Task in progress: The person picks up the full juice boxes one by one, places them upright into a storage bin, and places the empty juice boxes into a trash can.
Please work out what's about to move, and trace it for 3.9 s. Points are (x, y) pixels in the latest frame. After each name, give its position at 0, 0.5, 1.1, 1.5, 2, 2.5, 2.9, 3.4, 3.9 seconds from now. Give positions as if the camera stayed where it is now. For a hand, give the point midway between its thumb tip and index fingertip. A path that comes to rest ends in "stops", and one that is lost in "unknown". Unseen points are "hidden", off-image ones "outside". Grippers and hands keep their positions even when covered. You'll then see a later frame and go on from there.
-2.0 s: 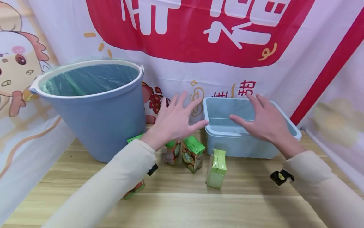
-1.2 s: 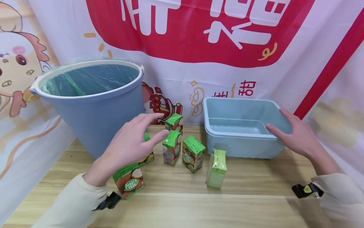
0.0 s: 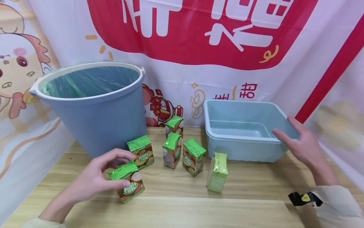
green and red juice box: (127, 182) (128, 179) (128, 178) (133, 177) (139, 167) (150, 139) (167, 120) (190, 104) (213, 98)
left hand: (130, 170) (128, 172) (124, 171) (130, 169) (137, 156) (148, 128) (164, 107) (187, 89) (211, 82)

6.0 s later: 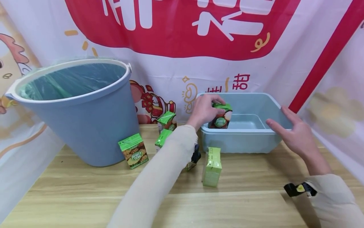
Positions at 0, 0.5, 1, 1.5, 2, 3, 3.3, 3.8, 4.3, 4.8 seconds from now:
left hand: (223, 107) (222, 113) (222, 116) (223, 112) (223, 105) (196, 108) (183, 112) (151, 120) (134, 132) (135, 136)

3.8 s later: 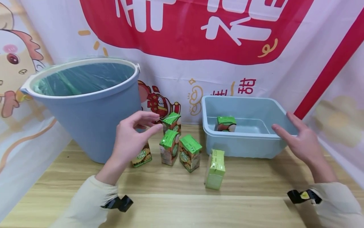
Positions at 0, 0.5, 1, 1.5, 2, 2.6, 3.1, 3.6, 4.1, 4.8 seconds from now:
green and red juice box: (169, 148) (169, 148) (169, 148) (169, 148) (169, 148) (171, 147) (170, 148) (171, 149) (169, 139) (182, 119)
left hand: (158, 120) (140, 131) (141, 135) (150, 138) (164, 140) (165, 140) (166, 142) (167, 141) (164, 131) (177, 109)

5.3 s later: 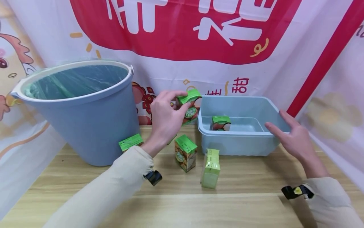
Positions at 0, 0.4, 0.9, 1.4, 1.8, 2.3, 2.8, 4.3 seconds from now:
green and red juice box: (190, 107) (195, 101) (221, 102) (235, 115) (232, 121) (228, 123) (226, 126) (216, 127)
left hand: (186, 98) (193, 92) (217, 92) (231, 104) (229, 111) (224, 116) (222, 122) (222, 119)

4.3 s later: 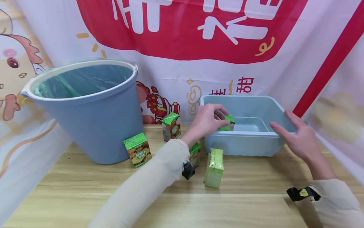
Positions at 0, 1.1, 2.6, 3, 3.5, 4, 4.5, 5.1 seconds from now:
left hand: (226, 119) (212, 143) (221, 162) (221, 163) stops

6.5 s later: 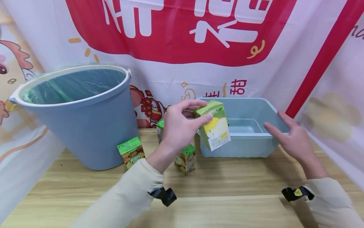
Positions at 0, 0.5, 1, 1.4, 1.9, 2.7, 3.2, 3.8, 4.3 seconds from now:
pale green and yellow juice box: (213, 125) (214, 105) (211, 97) (211, 101) (214, 107) (217, 110) (218, 113) (217, 115) (212, 119)
left hand: (207, 110) (205, 89) (204, 87) (206, 93) (212, 103) (213, 106) (213, 110) (211, 112) (212, 109)

